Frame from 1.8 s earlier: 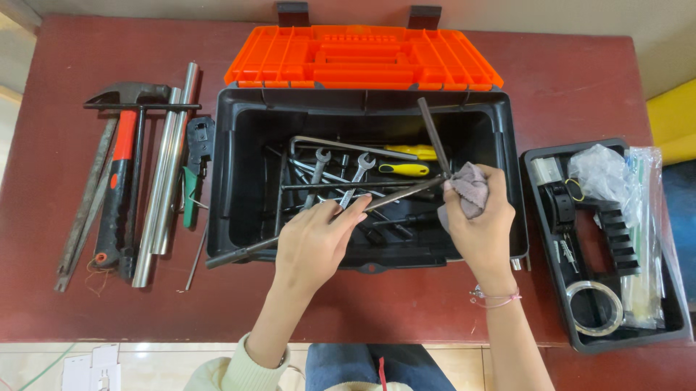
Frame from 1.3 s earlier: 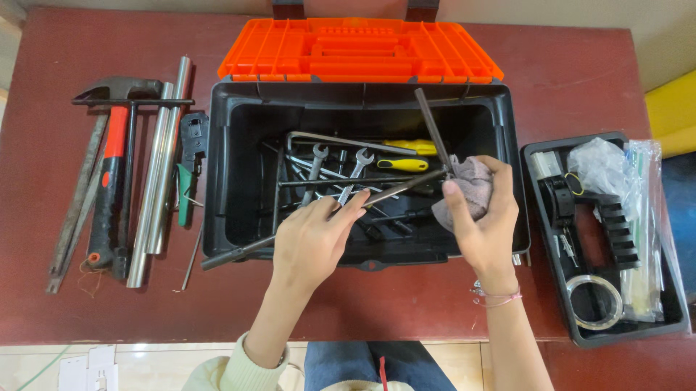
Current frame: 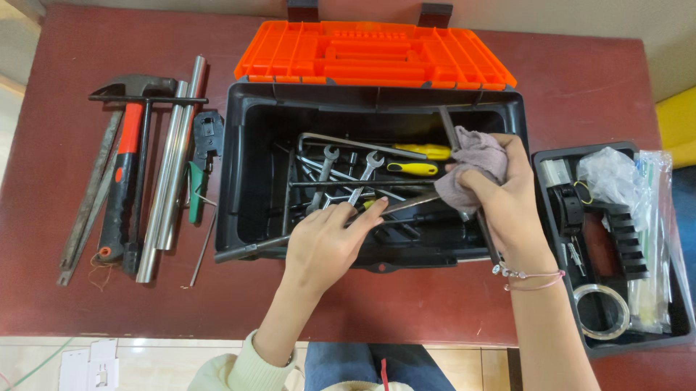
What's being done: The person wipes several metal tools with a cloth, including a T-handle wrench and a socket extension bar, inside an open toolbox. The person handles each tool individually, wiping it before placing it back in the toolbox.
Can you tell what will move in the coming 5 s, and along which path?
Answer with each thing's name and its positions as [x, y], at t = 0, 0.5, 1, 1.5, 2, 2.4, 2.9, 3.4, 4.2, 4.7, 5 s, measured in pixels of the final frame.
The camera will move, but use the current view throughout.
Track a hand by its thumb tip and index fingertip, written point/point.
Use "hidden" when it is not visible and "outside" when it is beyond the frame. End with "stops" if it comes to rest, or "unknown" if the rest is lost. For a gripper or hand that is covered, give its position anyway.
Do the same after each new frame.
dark metal T-handle socket wrench: [378, 213] [387, 215] [391, 216] [393, 217] [394, 220] [394, 221] [395, 218] [390, 220] [387, 208] [378, 194] [377, 196]
mauve-gray wiping cloth: [474, 166] [486, 167] [486, 138] [481, 136] [487, 140] [482, 148] [485, 135] [491, 140] [489, 188] [466, 190] [473, 190]
left hand: [376, 220]/[385, 200] [373, 225]/[388, 202] [363, 227]/[387, 204] [361, 229]/[387, 205] [360, 230]/[389, 208] [362, 231]/[389, 210] [372, 229]/[389, 207] [377, 230]/[386, 209] [380, 218]/[379, 197] [368, 207]/[368, 183] [369, 209]/[369, 185]
right hand: [461, 172]/[478, 142] [478, 145]/[472, 145] [503, 134]/[476, 98] [455, 139]/[477, 115] [461, 137]/[483, 123] [480, 123]/[473, 128] [457, 127]/[488, 116] [464, 130]/[501, 118] [454, 192]/[490, 163] [445, 192]/[478, 157] [447, 194]/[479, 162]

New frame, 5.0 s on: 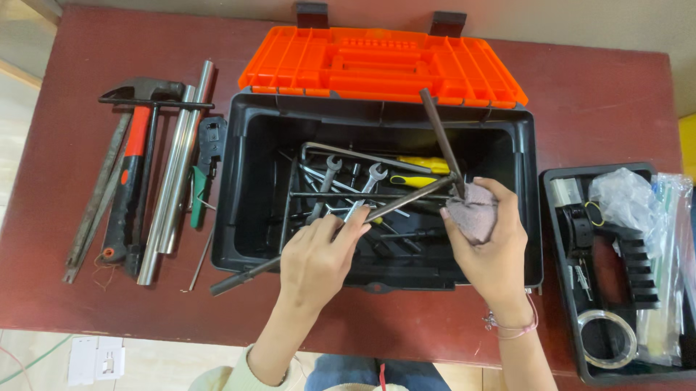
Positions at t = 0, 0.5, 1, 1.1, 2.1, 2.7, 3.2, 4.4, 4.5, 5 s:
dark metal T-handle socket wrench: [373, 215] [379, 222] [372, 221] [371, 220] [367, 220] [360, 219] [368, 225] stops
mauve-gray wiping cloth: [473, 212] [486, 211] [466, 211] [467, 211] [516, 216] [448, 216] [486, 215] [474, 218] [473, 217] [456, 216]
left hand: [364, 227]/[364, 203] [374, 231]/[372, 209] [369, 229]/[364, 211] [368, 228]/[364, 211] [363, 231]/[359, 211] [358, 228]/[353, 210] [368, 234]/[361, 214] stops
right hand: [446, 214]/[480, 182] [457, 211]/[489, 185] [446, 212]/[475, 186] [447, 213]/[476, 188] [502, 197]/[530, 199] [421, 218]/[461, 186] [487, 197]/[509, 194] [495, 201]/[500, 194] [493, 200]/[502, 192] [428, 215]/[468, 190]

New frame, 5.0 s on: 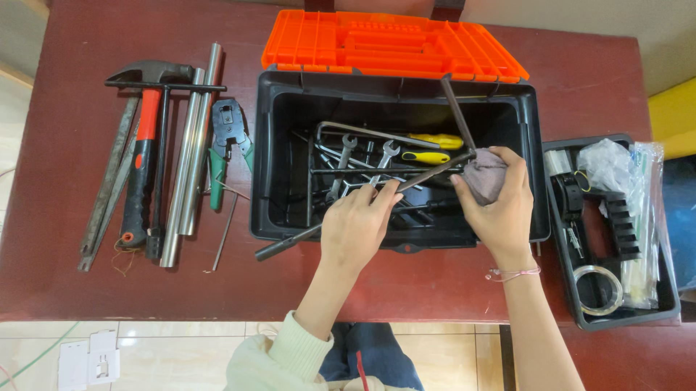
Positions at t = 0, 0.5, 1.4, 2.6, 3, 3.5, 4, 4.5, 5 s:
dark metal T-handle socket wrench: [399, 189] [406, 190] [403, 197] [402, 192] [402, 194] [413, 195] [415, 198] [404, 190] [407, 187]
mauve-gray wiping cloth: [484, 176] [507, 175] [432, 183] [491, 137] [484, 135] [508, 139] [496, 113] [497, 157] [510, 185]
left hand: [398, 198]/[392, 179] [403, 201]/[400, 182] [404, 202]/[399, 188] [402, 198]/[395, 180] [405, 201]/[400, 182] [409, 204]/[406, 184] [410, 206]/[408, 186] [402, 198]/[400, 181] [402, 198]/[399, 178]
right hand: [456, 177]/[495, 150] [515, 156]/[522, 153] [410, 185]/[426, 160] [465, 125]/[504, 105] [462, 127]/[486, 95] [535, 95]/[510, 106] [474, 100]/[488, 88] [473, 153]/[494, 129] [493, 174]/[506, 165]

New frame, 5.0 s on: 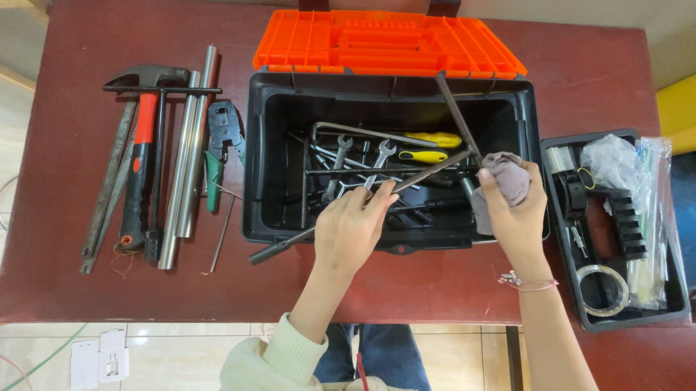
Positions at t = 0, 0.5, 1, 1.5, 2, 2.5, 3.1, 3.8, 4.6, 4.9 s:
mauve-gray wiping cloth: [502, 185] [486, 179] [488, 180] [478, 181] [496, 180] [493, 177] [492, 181] [486, 180] [493, 182] [482, 181]
right hand: [485, 173]/[499, 165] [463, 182]/[498, 164] [472, 185]/[498, 160] [468, 190]/[489, 156] [471, 170]/[489, 167] [475, 166]/[492, 164] [492, 164]/[494, 166] [460, 175]/[494, 165] [481, 168]/[491, 174] [462, 177]/[490, 163]

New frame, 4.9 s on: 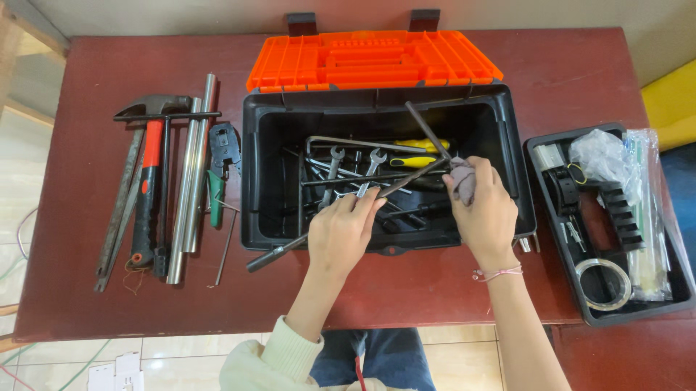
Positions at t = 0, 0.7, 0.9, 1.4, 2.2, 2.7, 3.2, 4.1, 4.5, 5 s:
mauve-gray wiping cloth: [463, 180] [468, 182] [469, 182] [456, 186] [466, 182] [464, 183] [434, 160] [385, 176] [386, 171] [407, 161]
left hand: [379, 203]/[372, 188] [379, 203]/[369, 191] [377, 204]/[369, 191] [376, 201]/[369, 189] [377, 201]/[371, 188] [380, 200]/[373, 187] [379, 202]/[373, 186] [377, 200]/[352, 162] [376, 198]/[355, 163] [379, 200]/[360, 167]
right hand: [443, 177]/[470, 163] [452, 170]/[470, 167] [451, 171]/[471, 168] [437, 183]/[455, 162] [447, 177]/[467, 160] [446, 180]/[473, 163] [411, 163]/[440, 133] [391, 209]/[371, 175] [390, 209]/[380, 176] [408, 194]/[402, 162]

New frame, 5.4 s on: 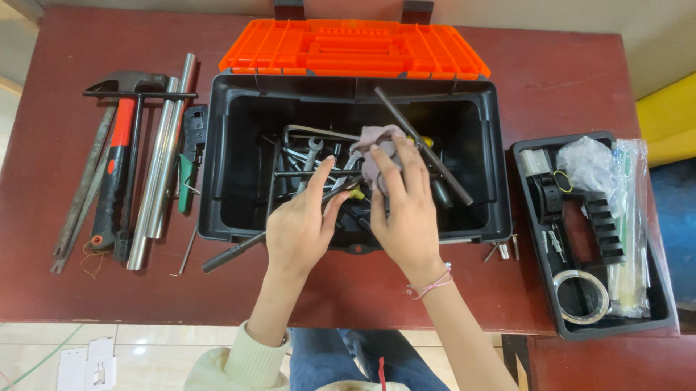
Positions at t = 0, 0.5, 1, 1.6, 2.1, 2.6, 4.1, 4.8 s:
dark metal T-handle socket wrench: [345, 187] [343, 187] [344, 187] [344, 186] [350, 159] [467, 117] [317, 194] [335, 204]
mauve-gray wiping cloth: [377, 152] [368, 154] [366, 155] [382, 151] [410, 168] [434, 138] [435, 159] [355, 194]
left hand: [346, 193]/[327, 158] [345, 192]/[325, 157] [345, 191]/[326, 157] [344, 193]/[326, 160] [336, 175]/[317, 156] [408, 202]/[388, 170] [246, 194]/[230, 155] [253, 191]/[244, 155]
right hand: [378, 190]/[375, 148] [374, 193]/[359, 159] [381, 194]/[364, 160] [389, 189]/[377, 152] [409, 192]/[421, 160] [441, 119]/[445, 104] [454, 179]/[435, 163] [358, 219]/[344, 193]

